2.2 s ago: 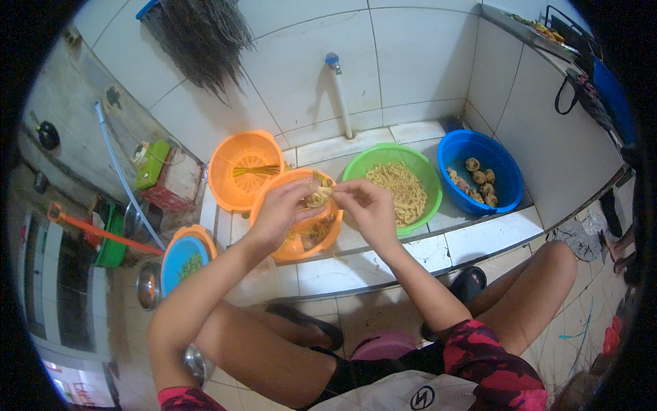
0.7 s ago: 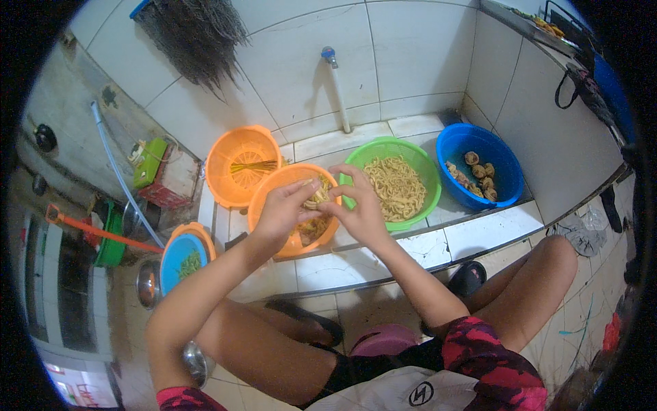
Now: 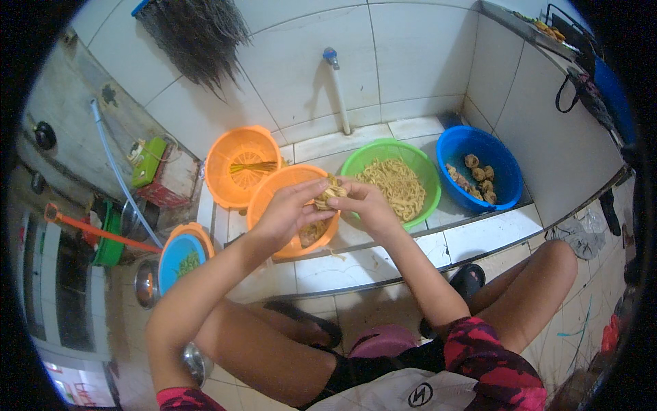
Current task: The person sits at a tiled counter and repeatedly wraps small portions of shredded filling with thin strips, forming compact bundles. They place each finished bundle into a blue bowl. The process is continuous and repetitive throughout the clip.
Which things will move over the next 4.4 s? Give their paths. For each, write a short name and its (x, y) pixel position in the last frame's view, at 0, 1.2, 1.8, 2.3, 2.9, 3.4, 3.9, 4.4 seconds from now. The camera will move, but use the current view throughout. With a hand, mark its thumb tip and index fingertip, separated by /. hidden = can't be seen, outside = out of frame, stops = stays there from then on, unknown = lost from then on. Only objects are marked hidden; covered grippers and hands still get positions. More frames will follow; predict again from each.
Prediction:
right hand: (332, 203)/(333, 201) (337, 192)/(340, 187) (333, 196)/(330, 194) (339, 195)/(339, 194) (344, 188)/(343, 187) (324, 204)/(333, 195) (327, 204)/(327, 199) (329, 208)/(331, 203)

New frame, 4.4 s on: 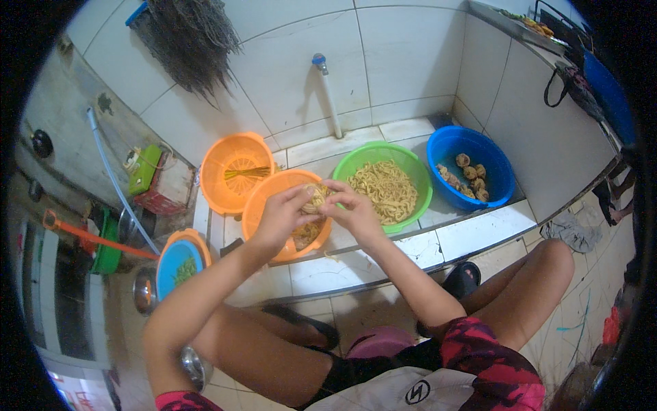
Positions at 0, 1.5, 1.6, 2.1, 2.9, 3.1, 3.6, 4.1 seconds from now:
round bundle wrapped in pale strips: (316, 198) (453, 155) (486, 147) hidden hidden hidden hidden hidden
pinkish-brown piece of meat: hidden hidden hidden hidden hidden (308, 197) (285, 193) (294, 202)
left hand: (308, 189)/(316, 189) (317, 194)/(310, 180) (312, 202)/(306, 187) (293, 190)/(292, 178) (280, 195)/(278, 190) (279, 218)/(276, 211) (279, 203)/(277, 190) (284, 201)/(284, 192)
right hand: (321, 210)/(322, 205) (446, 154)/(437, 151) (448, 150)/(441, 146) (367, 178)/(362, 176) (315, 211)/(312, 207) (310, 191)/(303, 187) (287, 199)/(283, 186) (294, 211)/(290, 203)

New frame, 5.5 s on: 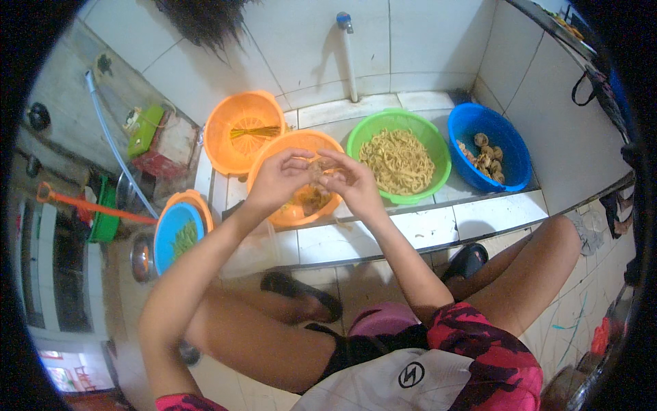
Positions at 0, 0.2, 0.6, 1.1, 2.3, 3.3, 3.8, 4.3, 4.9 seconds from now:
pinkish-brown piece of meat: (322, 171) (326, 172) (317, 155) (286, 137) (315, 179) hidden hidden (310, 166) (331, 158)
lumpy yellow piece of filling: hidden hidden hidden hidden (352, 173) (339, 181) (348, 175) (357, 169) (353, 166)
left hand: (314, 172)/(313, 160) (317, 172)/(317, 162) (311, 155)/(311, 143) (283, 136)/(286, 125) (313, 160)/(323, 166) (327, 187)/(328, 192) (306, 171)/(306, 179) (308, 156)/(315, 154) (328, 157)/(328, 150)
right hand: (322, 181)/(320, 152) (326, 178)/(322, 156) (324, 156)/(318, 146) (323, 200)/(325, 192) (361, 164)/(359, 161) (347, 175)/(345, 170) (402, 149)/(402, 146) (364, 165)/(352, 159) (339, 166)/(343, 160)

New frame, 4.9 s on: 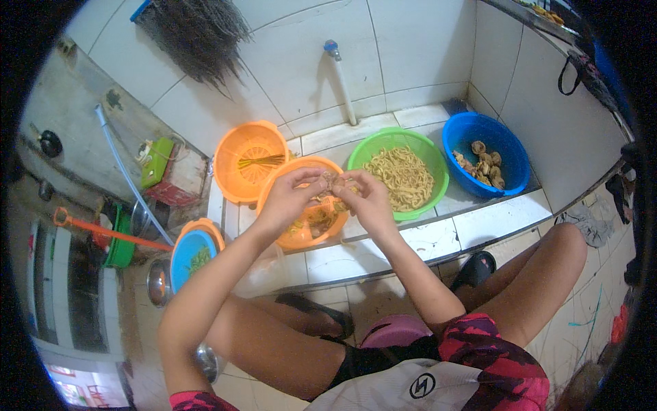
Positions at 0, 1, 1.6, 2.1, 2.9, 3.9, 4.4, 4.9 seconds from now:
lumpy yellow piece of filling: (349, 188) (346, 196) (357, 179) (340, 188) (338, 191) (344, 199) (346, 192) (340, 201)
left hand: (324, 182)/(325, 176) (321, 181)/(328, 175) (314, 176)/(321, 171) (323, 181)/(333, 179) (335, 205)/(332, 185) (345, 212)/(340, 192) (348, 207)/(340, 178) (344, 211)/(339, 195)
right hand: (336, 190)/(339, 184) (338, 189)/(340, 182) (366, 182)/(358, 162) (353, 192)/(348, 184) (345, 197)/(342, 177) (345, 189)/(347, 185) (346, 185)/(346, 179) (360, 203)/(354, 193)

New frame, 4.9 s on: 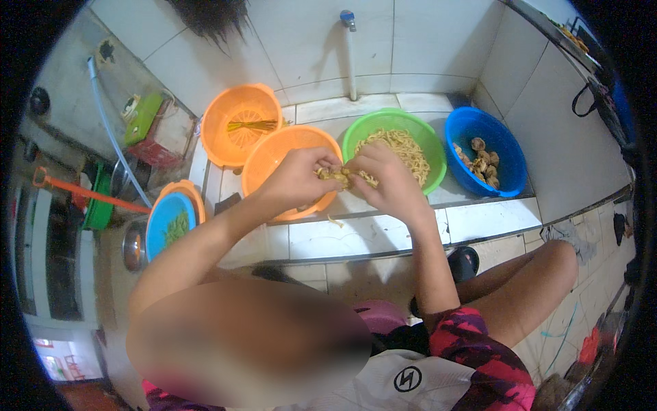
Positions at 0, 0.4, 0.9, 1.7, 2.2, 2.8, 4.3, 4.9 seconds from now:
lumpy yellow piece of filling: (337, 176) (339, 177) (344, 171) (345, 161) (336, 112) (336, 131) (332, 149) (330, 139)
long thin pale strip: hidden hidden hidden hidden hidden (409, 95) (428, 143) (401, 137)
left hand: (339, 186)/(335, 168) (340, 189)/(341, 169) (344, 189)/(340, 159) (341, 175)/(343, 153) (340, 123)/(333, 106) (342, 145)/(343, 122) (336, 161)/(338, 135) (334, 149)/(337, 125)
right hand: (358, 180)/(353, 168) (364, 177)/(349, 170) (350, 158)/(350, 153) (357, 168)/(352, 158) (396, 170)/(396, 156) (417, 59)/(427, 61) (432, 117)/(422, 116) (401, 127)/(400, 128)

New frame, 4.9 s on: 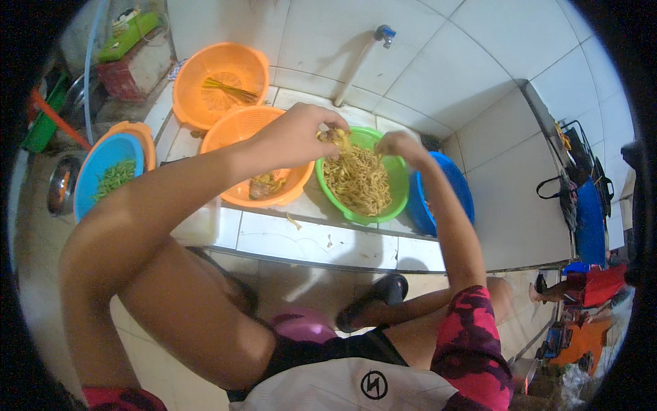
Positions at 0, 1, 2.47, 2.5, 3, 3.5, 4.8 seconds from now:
lumpy yellow piece of filling: (335, 140) (325, 151) (351, 150) (351, 149) (353, 156) (344, 152) (352, 182)
long thin pale strip: (377, 159) (414, 143) hidden hidden (372, 185) (372, 176) (357, 175)
left hand: (337, 152)/(346, 129) (318, 159)/(324, 139) (345, 161)/(346, 139) (343, 161)/(345, 140) (349, 163)/(349, 142) (344, 170)/(348, 142) (344, 186)/(355, 163)
right hand: (381, 150)/(379, 150) (425, 108)/(414, 104) (373, 176)/(367, 166) (373, 176)/(368, 166) (375, 172)/(375, 163) (363, 170)/(366, 165) (375, 169)/(371, 161)

